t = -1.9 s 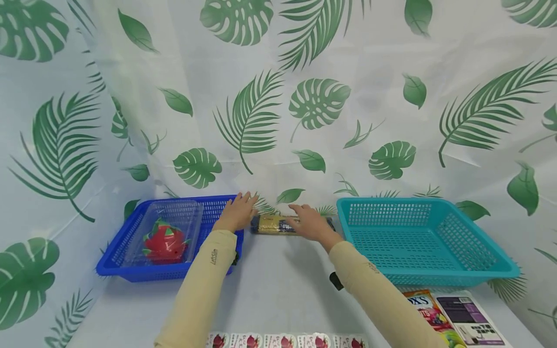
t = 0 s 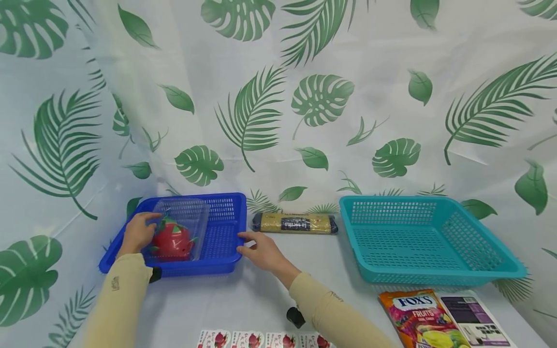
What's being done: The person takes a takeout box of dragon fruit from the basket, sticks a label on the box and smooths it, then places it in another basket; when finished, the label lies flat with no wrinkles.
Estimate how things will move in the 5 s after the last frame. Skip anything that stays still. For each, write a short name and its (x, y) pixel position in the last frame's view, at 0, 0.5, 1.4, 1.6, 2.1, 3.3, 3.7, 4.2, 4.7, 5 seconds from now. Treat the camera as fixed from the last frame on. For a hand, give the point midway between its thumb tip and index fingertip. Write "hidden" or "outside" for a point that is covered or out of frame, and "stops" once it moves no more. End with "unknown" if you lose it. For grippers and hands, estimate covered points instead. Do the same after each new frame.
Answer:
clear plastic box of dragon fruit: (176, 232) (202, 231) (203, 231) (205, 230) (206, 231) (208, 206) (215, 203) (236, 201) (261, 207) (269, 211)
left hand: (168, 220) (190, 221) (195, 221) (200, 221) (201, 221) (201, 193) (209, 189) (229, 187) (253, 193) (263, 199)
right hand: (247, 241) (248, 241) (248, 241) (247, 241) (247, 241) (253, 236) (263, 197) (266, 190) (287, 191) (295, 197)

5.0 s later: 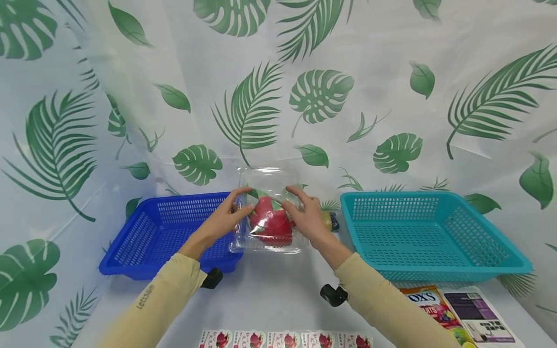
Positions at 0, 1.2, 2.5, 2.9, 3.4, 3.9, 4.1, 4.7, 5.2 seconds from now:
clear plastic box of dragon fruit: (268, 211) (296, 256) stops
left hand: (262, 198) (291, 236) (291, 236) (289, 243) (289, 242) (288, 239) stops
right hand: (294, 195) (320, 235) (320, 235) (325, 242) stops

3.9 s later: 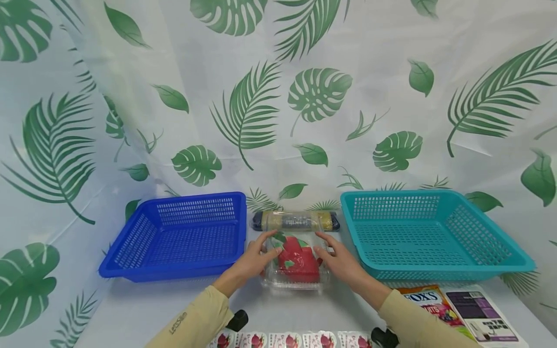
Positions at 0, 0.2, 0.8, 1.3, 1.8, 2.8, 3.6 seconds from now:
left hand: (288, 239) (288, 238) (288, 237) (287, 236) (281, 251) (296, 314) (344, 341)
right hand: (323, 239) (323, 238) (325, 239) (324, 238) (337, 250) (372, 328) unknown

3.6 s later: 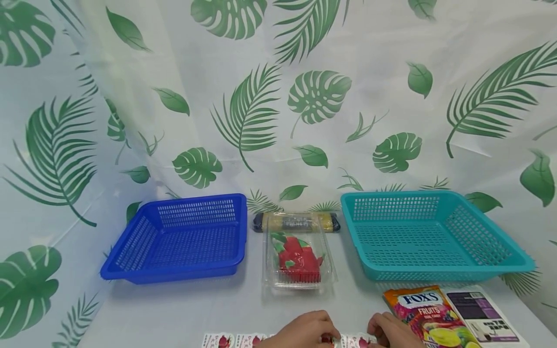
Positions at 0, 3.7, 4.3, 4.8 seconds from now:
dragon fruit sticker label: (357, 341) (358, 343) (358, 338) (355, 320)
left hand: (345, 342) (347, 340) (347, 336) (356, 310)

